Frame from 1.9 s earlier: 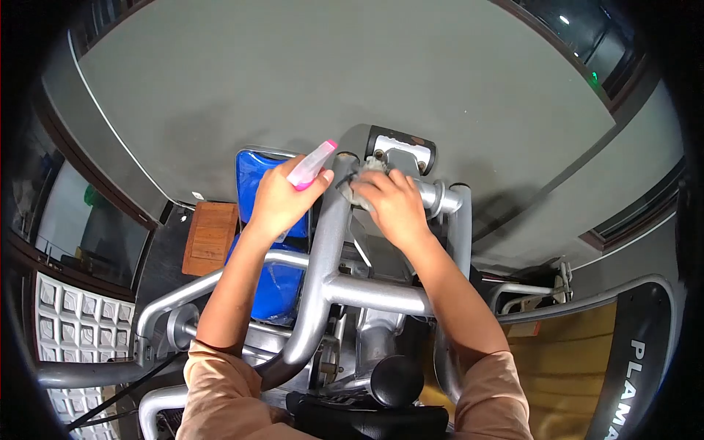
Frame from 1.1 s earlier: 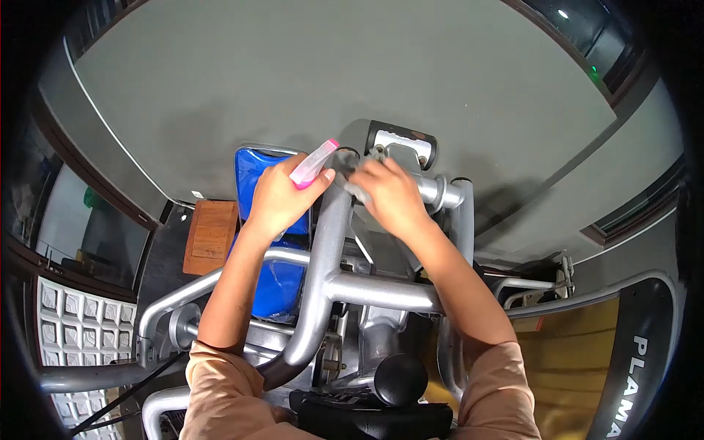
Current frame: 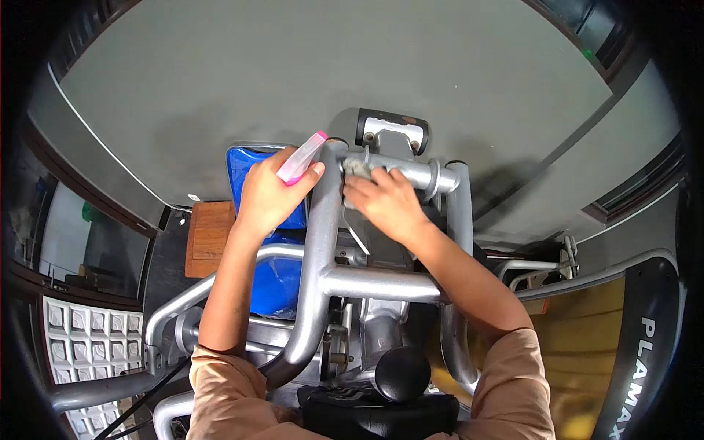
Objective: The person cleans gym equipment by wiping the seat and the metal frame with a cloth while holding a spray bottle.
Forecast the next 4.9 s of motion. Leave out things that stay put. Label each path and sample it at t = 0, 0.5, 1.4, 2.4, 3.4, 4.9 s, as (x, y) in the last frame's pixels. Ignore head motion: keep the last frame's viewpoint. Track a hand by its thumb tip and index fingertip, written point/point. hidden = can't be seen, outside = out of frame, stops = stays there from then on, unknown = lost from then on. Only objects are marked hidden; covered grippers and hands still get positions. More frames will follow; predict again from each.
pink and clear spray bottle: (292, 170) (293, 173) (294, 172) (298, 174) (326, 195) (340, 226)
gray cleaning cloth: (356, 175) (350, 163) (336, 178) (348, 184) (437, 198) (413, 203)
left hand: (320, 167)/(305, 167) (323, 169)/(307, 169) (325, 169)/(310, 167) (328, 173)/(311, 170) (353, 200)/(326, 189) (358, 233)/(353, 217)
right hand: (362, 198)/(357, 191) (352, 169)/(343, 155) (344, 181)/(332, 170) (359, 191)/(350, 176) (434, 217)/(426, 198) (413, 220)/(416, 211)

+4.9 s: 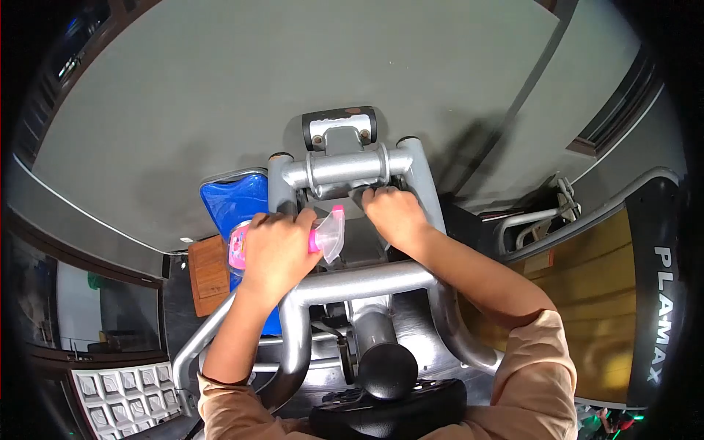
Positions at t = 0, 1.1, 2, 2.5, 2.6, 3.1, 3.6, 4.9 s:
pink and clear spray bottle: (295, 239) (293, 248) (292, 249) (291, 249) (292, 248) (294, 248) (292, 249) (285, 225)
gray cleaning cloth: (372, 194) (354, 187) (338, 193) (359, 185) (354, 186) (346, 188) (346, 189) (355, 218)
left hand: (315, 240)/(305, 227) (310, 250)/(306, 231) (310, 252)/(306, 230) (311, 253)/(307, 232) (310, 253)/(307, 232) (310, 249)/(307, 232) (308, 248)/(304, 230) (301, 236)/(278, 228)
right hand: (376, 210)/(376, 201) (351, 201)/(352, 201) (334, 209)/(332, 197) (361, 196)/(362, 183) (361, 199)/(360, 184) (357, 206)/(344, 182) (352, 203)/(346, 185) (348, 211)/(345, 195)

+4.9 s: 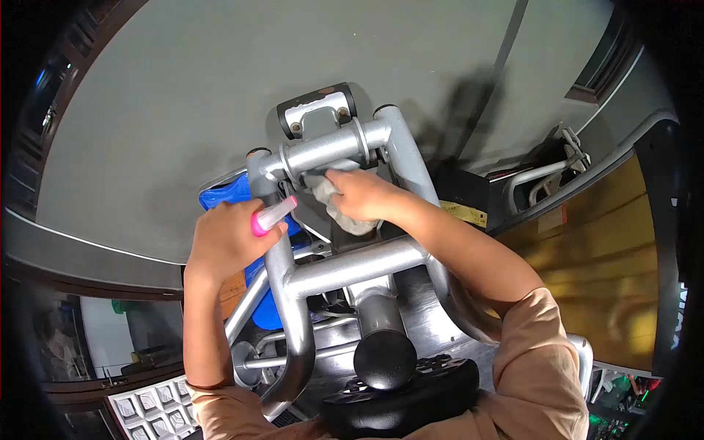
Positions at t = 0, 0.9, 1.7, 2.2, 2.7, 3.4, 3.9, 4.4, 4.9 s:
pink and clear spray bottle: (263, 222) (257, 232) (259, 235) (259, 235) (261, 234) (262, 235) (265, 236) (264, 234) (295, 244)
gray cleaning cloth: (341, 200) (335, 220) (303, 216) (337, 225) (340, 219) (343, 218) (346, 218) (346, 227) (377, 156)
left hand: (280, 230)/(258, 226) (282, 225)/(267, 225) (279, 227)/(265, 224) (283, 225)/(267, 225) (286, 225)/(268, 225) (285, 227)/(268, 228) (284, 228)/(268, 226) (285, 228)/(268, 228) (311, 253)/(291, 245)
right hand: (331, 194)/(328, 178) (328, 217)/(320, 209) (314, 218)/(295, 208) (321, 225)/(308, 216) (332, 213)/(331, 212) (321, 201)/(322, 196) (328, 215)/(323, 208) (351, 224)/(332, 219) (390, 163)/(371, 144)

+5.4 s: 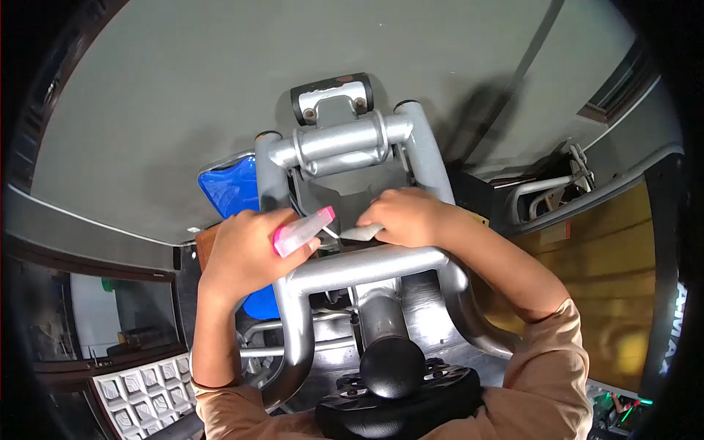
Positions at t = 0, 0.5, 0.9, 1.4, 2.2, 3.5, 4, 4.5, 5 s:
pink and clear spray bottle: (288, 238) (278, 232) (281, 237) (281, 239) (281, 240) (296, 239) (316, 213) (278, 223) (281, 237)
gray cleaning cloth: (365, 231) hidden hidden hidden (371, 216) (393, 133) (410, 127) (372, 200) (377, 219)
left hand: (316, 247)/(291, 235) (306, 237)/(283, 233) (301, 239)/(283, 232) (303, 241)/(283, 234) (301, 240)/(285, 236) (317, 246)/(291, 236) (339, 222)/(326, 211) (303, 223)/(280, 211) (311, 237)/(286, 226)
right hand: (382, 231)/(363, 224) (350, 206)/(350, 203) (347, 188)/(343, 182) (345, 198)/(345, 194) (358, 212)/(352, 207) (399, 133)/(388, 118) (418, 130)/(408, 114) (388, 201)/(371, 192) (386, 210)/(388, 213)

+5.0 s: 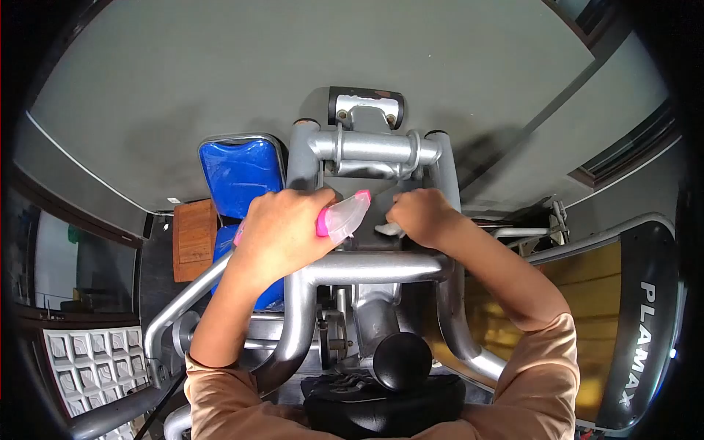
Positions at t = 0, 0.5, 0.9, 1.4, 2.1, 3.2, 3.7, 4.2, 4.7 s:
pink and clear spray bottle: (316, 222) (310, 227) (310, 229) (312, 229) (312, 230) (304, 230) (305, 231) (309, 230) (315, 230)
gray cleaning cloth: (391, 228) hidden hidden hidden hidden (415, 240) (408, 239) (397, 236) (412, 237)
left hand: (347, 229)/(322, 213) (344, 236)/(318, 220) (343, 237)/(318, 221) (342, 235)/(320, 220) (332, 235)/(320, 220) (331, 236)/(320, 220) (332, 238)/(319, 222) (333, 236)/(321, 221) (329, 233)/(319, 220)
right hand: (401, 221)/(402, 225) (393, 214)/(393, 211) (369, 206)/(369, 200) (367, 205)/(368, 200) (363, 208)/(365, 204) (406, 217)/(402, 212) (373, 209)/(369, 206) (411, 237)/(392, 241) (357, 207)/(356, 205)

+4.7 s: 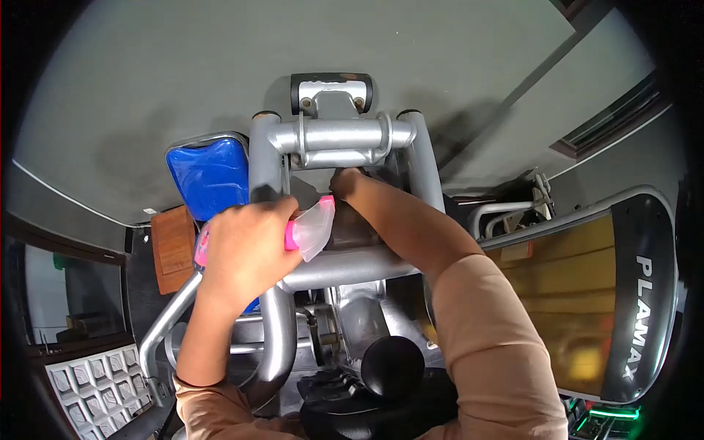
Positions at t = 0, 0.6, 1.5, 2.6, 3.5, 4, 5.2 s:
pink and clear spray bottle: (282, 234) (278, 234) (284, 328) (261, 329) (242, 321) (247, 334) (250, 330)
gray cleaning cloth: (390, 229) (412, 228) (444, 225) (354, 267) (310, 269) (346, 250) (341, 285)
left hand: (297, 235)/(285, 223) (297, 235)/(285, 223) (313, 331)/(286, 312) (288, 319)/(273, 304) (268, 308)/(250, 295) (268, 329)/(247, 320) (274, 325)/(258, 311)
right hand: (331, 199)/(331, 196) (429, 238)/(409, 223) (450, 242)/(445, 223) (381, 288)/(357, 286) (335, 288)/(308, 287) (370, 261)/(340, 238) (368, 297)/(336, 299)

